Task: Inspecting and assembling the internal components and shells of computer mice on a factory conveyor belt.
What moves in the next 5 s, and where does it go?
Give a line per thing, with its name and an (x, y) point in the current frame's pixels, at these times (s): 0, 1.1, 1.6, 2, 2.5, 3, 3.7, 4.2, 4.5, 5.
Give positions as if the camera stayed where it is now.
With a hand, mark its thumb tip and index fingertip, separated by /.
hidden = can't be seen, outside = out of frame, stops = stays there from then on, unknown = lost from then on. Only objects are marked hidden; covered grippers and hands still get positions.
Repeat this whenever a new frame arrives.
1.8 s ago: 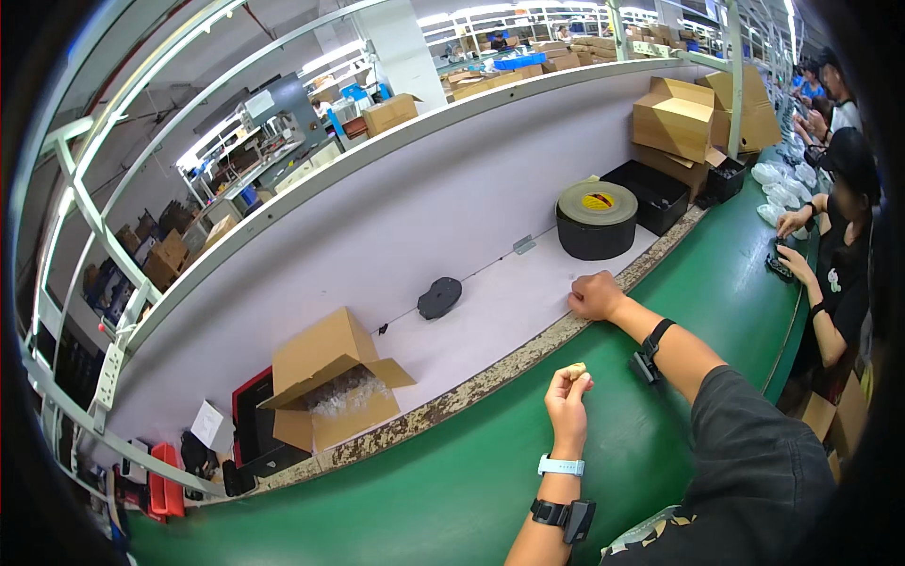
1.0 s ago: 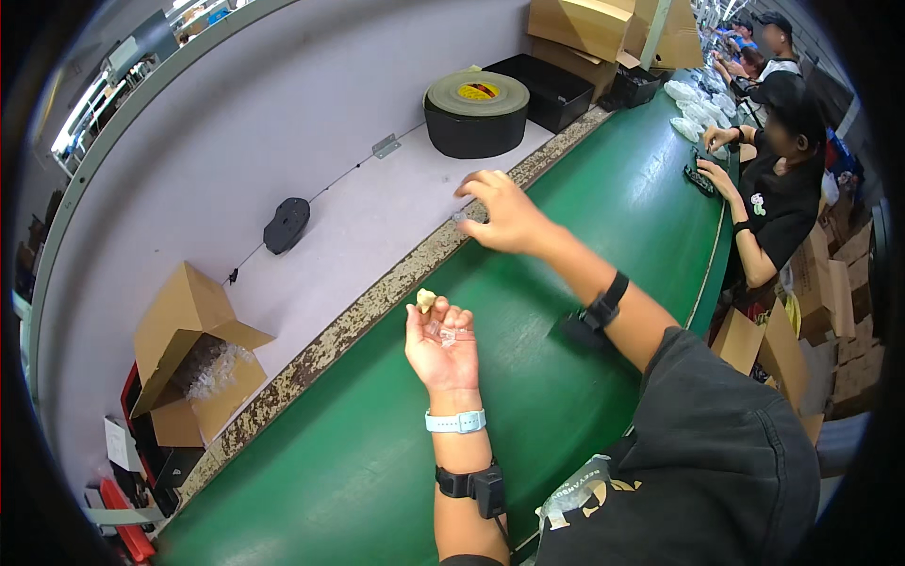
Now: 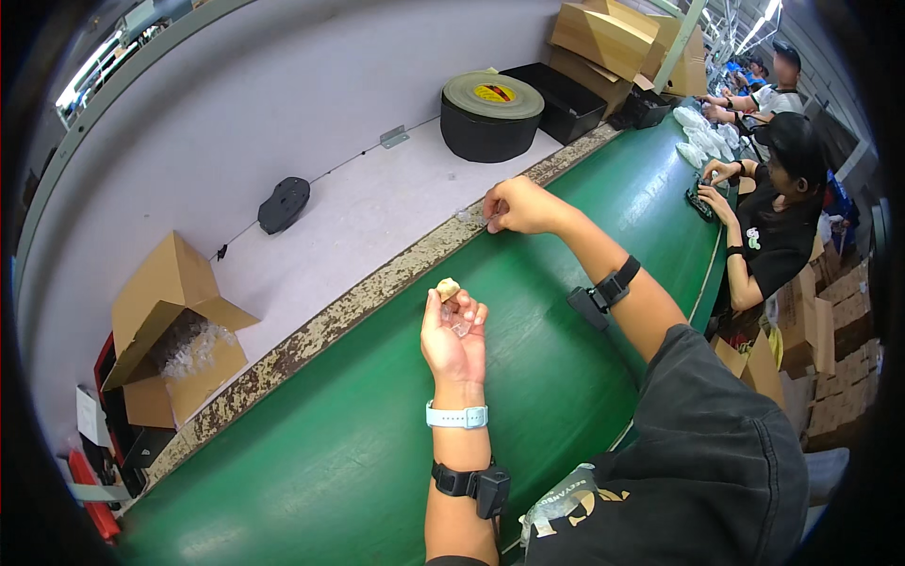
bunch of small clear plastic parts: (458, 325) (476, 312) (462, 309) (460, 301) (455, 299) (462, 299) (467, 295) (465, 293) (475, 289) (412, 285)
left hand: (429, 288)/(448, 285) (436, 281)/(460, 272) (433, 279)/(457, 290) (417, 284)/(439, 254) (382, 304)/(427, 240) (415, 284)/(437, 232) (422, 284)/(441, 233) (419, 283)/(438, 230) (417, 275)/(446, 220) (389, 258)/(404, 235)
right hand: (495, 222)/(491, 212) (478, 231)/(467, 222) (494, 234)/(486, 218) (481, 283)/(474, 265) (506, 254)/(496, 261) (492, 297)/(488, 274) (521, 298)/(514, 278) (524, 320)/(518, 311) (516, 263)/(520, 268) (465, 257)/(478, 271)

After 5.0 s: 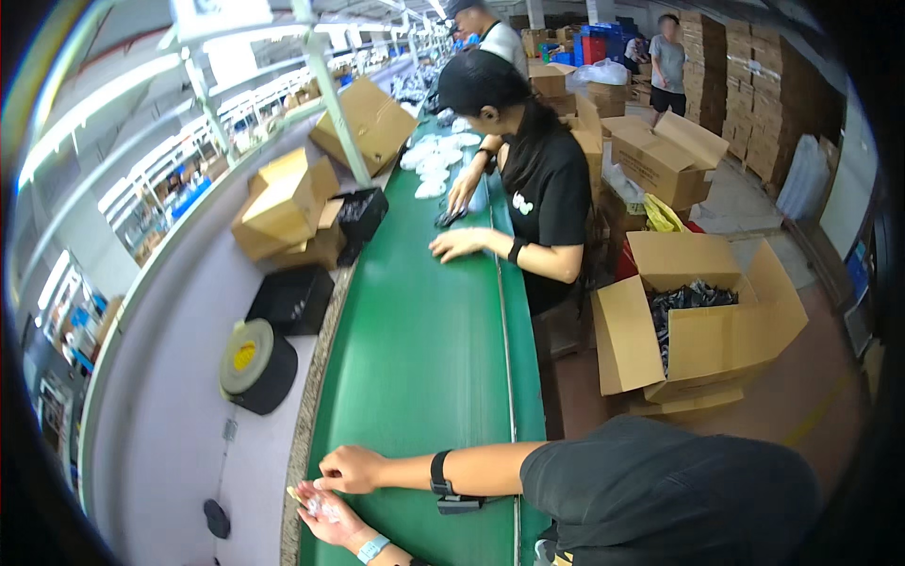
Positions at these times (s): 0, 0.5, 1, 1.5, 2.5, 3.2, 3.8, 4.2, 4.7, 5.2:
bunch of small clear plastic parts: (324, 508) (329, 529) (339, 559) (367, 495) (283, 261) hidden hidden hidden hidden hidden
left hand: (295, 505)/(290, 485) (302, 541)/(315, 543) (304, 559)/(307, 536) (305, 515)/(304, 460) (375, 563)/(380, 559) outside/(365, 562) outside outside outside outside
right hand: (319, 481)/(339, 478) (314, 491)/(328, 486) (320, 512)/(311, 532) (346, 451)/(319, 469) (266, 209)/(262, 233) (438, 563)/(423, 557) outside outside/(240, 547) outside (178, 551)/(183, 550)

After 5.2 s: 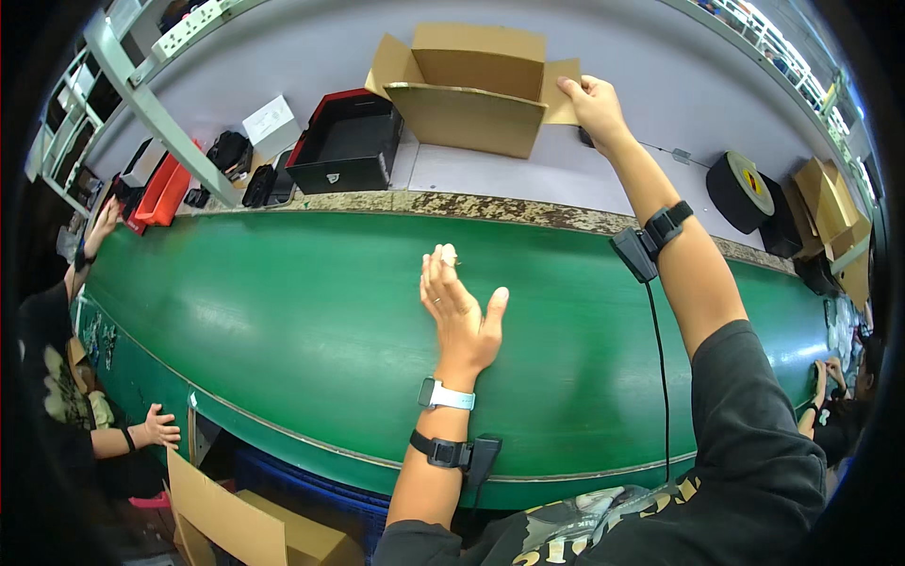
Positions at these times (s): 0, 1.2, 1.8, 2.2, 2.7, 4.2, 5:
open cardboard box of clear plastic parts: (472, 93) (446, 148) stops
left hand: (500, 288)/(441, 248) (493, 281)/(433, 251) outside/(682, 514) outside outside/(675, 548) (596, 499)/(604, 473) (643, 556)/(666, 499)
right hand: (559, 77)/(552, 83) (544, 299)/(538, 230) outside (694, 552)/(689, 539) (688, 561)/outside (633, 473)/(629, 471) outside/(613, 557)

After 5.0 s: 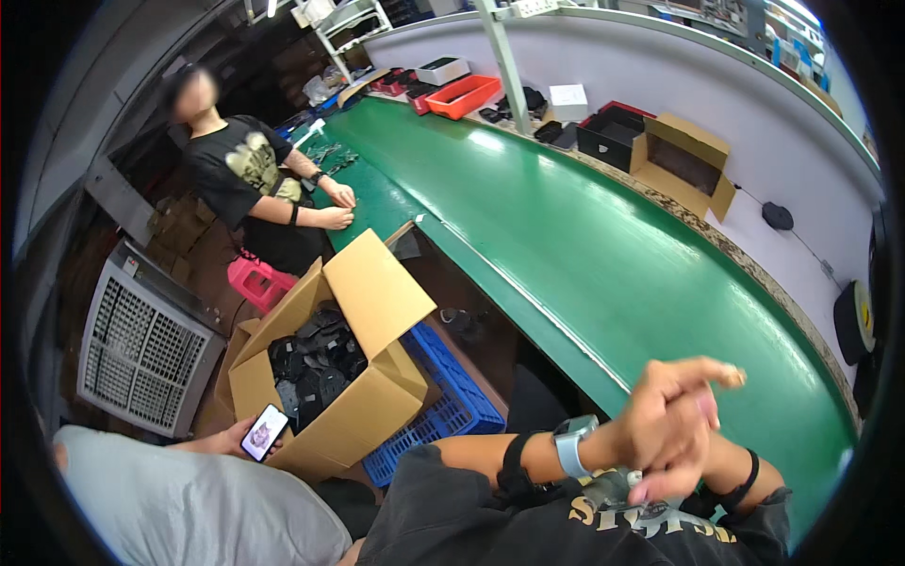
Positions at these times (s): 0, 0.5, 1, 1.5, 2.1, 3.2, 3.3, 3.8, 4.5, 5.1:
left hand: (705, 392)/(729, 370) (574, 318)/(587, 301) (575, 314)/(588, 300) (561, 288)/(556, 312) (596, 303)/(573, 269) (612, 374)/(619, 332) (612, 371)/(614, 330) (634, 354)/(630, 343) (649, 413)/(650, 366) (651, 421)/(652, 367)
right hand: (630, 498)/(652, 469) (718, 404)/(720, 406) (725, 394)/(732, 386) (716, 390)/(737, 409) (718, 401)/(729, 352) (669, 419)/(709, 378) (667, 424)/(708, 387) (673, 416)/(696, 412) (633, 441)/(666, 391) (629, 453)/(669, 404)

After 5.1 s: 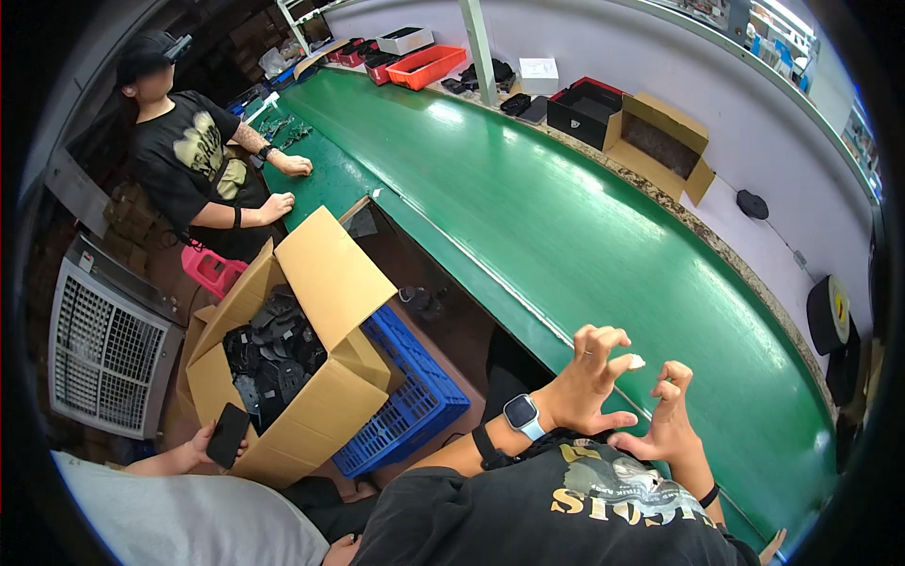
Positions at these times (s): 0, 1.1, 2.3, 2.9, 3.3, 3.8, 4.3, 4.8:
left hand: (635, 409)/(636, 355) (582, 349)/(573, 336) (519, 329)/(542, 289) (501, 315)/(522, 277) (488, 320)/(512, 285) (620, 264)/(627, 250) (503, 133)/(498, 120) (497, 129)/(490, 117)
right hand: (612, 440)/(652, 391) (699, 403)/(719, 416) (704, 447)/(727, 422) (703, 452)/(724, 429) (702, 450)/(722, 426) (706, 455)/(723, 436) (687, 504)/(706, 489) (625, 489)/(628, 491)

